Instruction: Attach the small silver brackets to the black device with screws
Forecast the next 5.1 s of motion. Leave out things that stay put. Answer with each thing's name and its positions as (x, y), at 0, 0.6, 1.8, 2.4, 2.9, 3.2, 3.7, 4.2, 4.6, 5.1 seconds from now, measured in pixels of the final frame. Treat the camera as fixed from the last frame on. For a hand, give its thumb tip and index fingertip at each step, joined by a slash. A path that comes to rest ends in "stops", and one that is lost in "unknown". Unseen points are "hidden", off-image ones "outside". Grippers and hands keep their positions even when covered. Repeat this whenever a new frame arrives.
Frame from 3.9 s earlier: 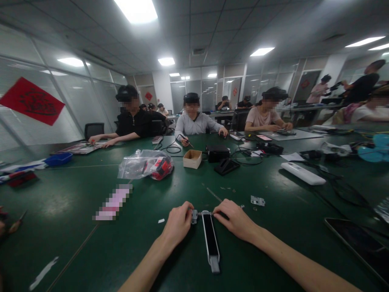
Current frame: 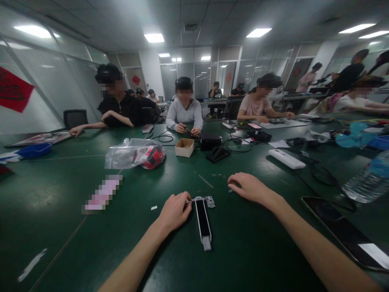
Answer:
right hand: (229, 186)/(228, 186) (237, 185)/(235, 187) (209, 201)/(205, 199) (210, 199)/(206, 196) (226, 177)/(223, 175) (226, 179)/(225, 179) (225, 178)/(224, 180) (207, 197)/(203, 200) (204, 205)/(199, 205) (203, 207)/(197, 203)

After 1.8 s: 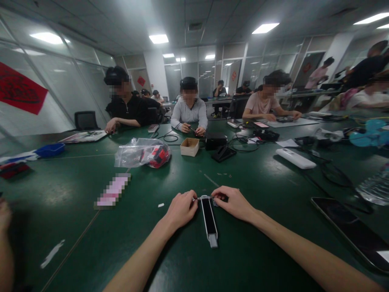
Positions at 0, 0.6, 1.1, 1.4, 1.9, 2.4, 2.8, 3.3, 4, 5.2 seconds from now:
right hand: (215, 199)/(211, 197) (216, 197)/(213, 194) (232, 176)/(229, 174) (232, 178)/(230, 178) (231, 177)/(230, 179) (213, 196)/(210, 198) (211, 203)/(205, 202) (210, 205)/(203, 201) (216, 199)/(216, 200) (216, 199)/(215, 199)

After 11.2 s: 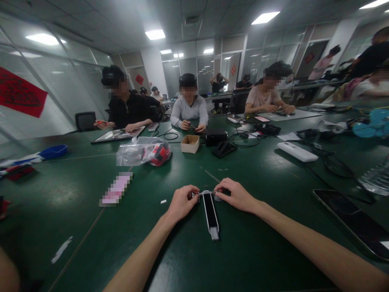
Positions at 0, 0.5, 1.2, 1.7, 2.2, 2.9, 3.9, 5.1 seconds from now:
left hand: (197, 196)/(200, 193) (197, 196)/(200, 193) (197, 196)/(200, 193) (197, 195)/(200, 193) (197, 196)/(200, 193) (197, 196)/(200, 193) (195, 194)/(198, 189) (206, 199)/(209, 197)
right hand: (216, 193)/(215, 193) (216, 193)/(214, 194) (216, 192)/(216, 193) (217, 193)/(216, 193) (218, 190)/(215, 193) (223, 190)/(216, 192) (233, 185)/(233, 186) (209, 196)/(209, 200)

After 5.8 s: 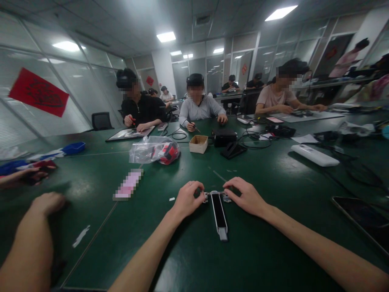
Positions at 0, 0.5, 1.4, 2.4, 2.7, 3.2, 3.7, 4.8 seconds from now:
left hand: (203, 194)/(205, 192) (205, 197)/(206, 196) (206, 196)/(207, 196) (206, 195)/(206, 192) (206, 194)/(207, 191) (207, 194)/(206, 195) (206, 196)/(205, 196) (194, 190)/(193, 192)

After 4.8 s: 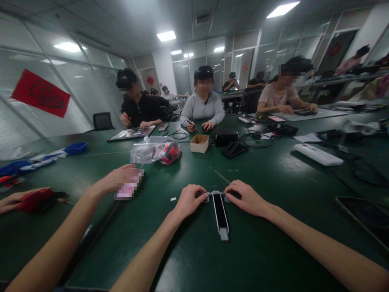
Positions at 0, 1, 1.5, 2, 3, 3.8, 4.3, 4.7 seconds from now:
left hand: (195, 190)/(194, 192) (206, 192)/(206, 196) stops

